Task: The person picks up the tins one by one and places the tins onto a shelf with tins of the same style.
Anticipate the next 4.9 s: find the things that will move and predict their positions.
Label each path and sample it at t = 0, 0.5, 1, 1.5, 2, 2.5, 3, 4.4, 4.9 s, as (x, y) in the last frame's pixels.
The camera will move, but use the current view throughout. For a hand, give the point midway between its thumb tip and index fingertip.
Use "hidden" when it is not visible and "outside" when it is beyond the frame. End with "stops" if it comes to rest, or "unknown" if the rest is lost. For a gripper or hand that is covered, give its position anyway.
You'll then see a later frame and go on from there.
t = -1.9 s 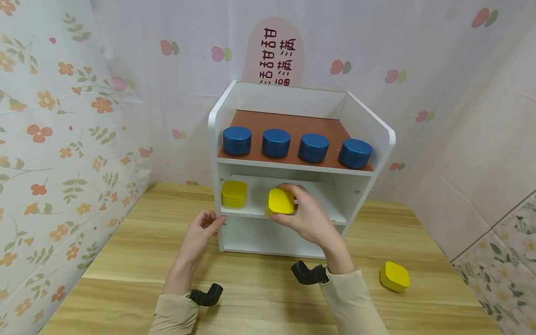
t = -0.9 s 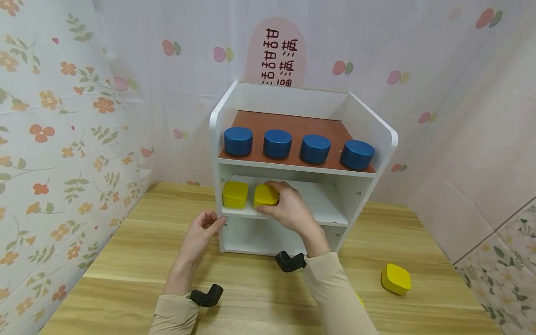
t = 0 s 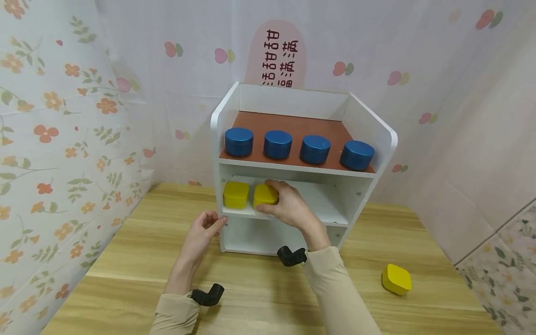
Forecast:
right hand: (263, 195) (271, 195) (290, 208) (321, 237) (344, 262) (347, 284) (347, 296) (349, 305) (345, 302)

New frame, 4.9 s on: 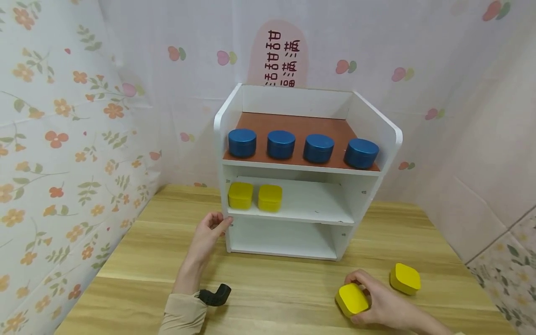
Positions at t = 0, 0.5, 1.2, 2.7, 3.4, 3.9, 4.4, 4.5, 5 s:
yellow square tin: (352, 301) (344, 282) (314, 235) (302, 199) stops
right hand: (351, 301) (342, 286) (313, 240) (300, 198) (300, 198) (299, 189) (310, 189) (315, 194) (347, 218)

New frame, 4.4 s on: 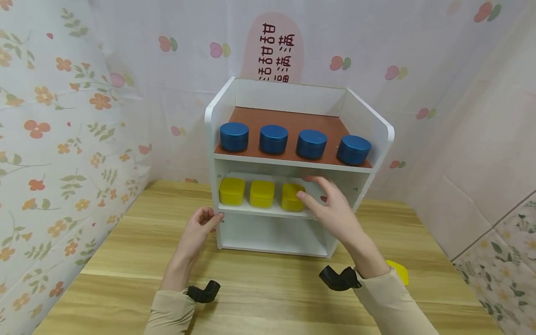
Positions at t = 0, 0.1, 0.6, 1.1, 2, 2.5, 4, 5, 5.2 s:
yellow square tin: (398, 274) (398, 274) (398, 274) (398, 274) (398, 274) (398, 274) (387, 263) (354, 239) (348, 235)
right hand: (303, 185) (307, 191) (339, 215) (375, 231) (404, 248) (397, 260) (385, 260) (351, 240) (345, 236)

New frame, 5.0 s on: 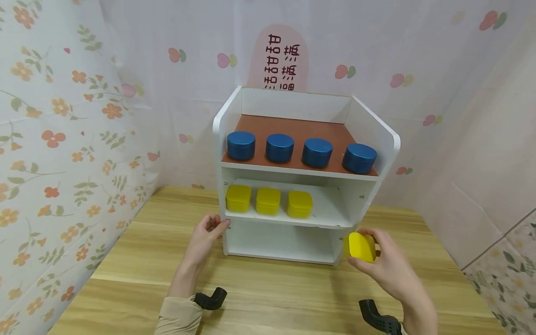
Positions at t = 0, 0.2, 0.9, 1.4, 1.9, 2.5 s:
yellow square tin: (360, 248) (354, 244) (336, 220) (333, 209) stops
right hand: (357, 247) (351, 243) (335, 219) (332, 210) (330, 205) (326, 201)

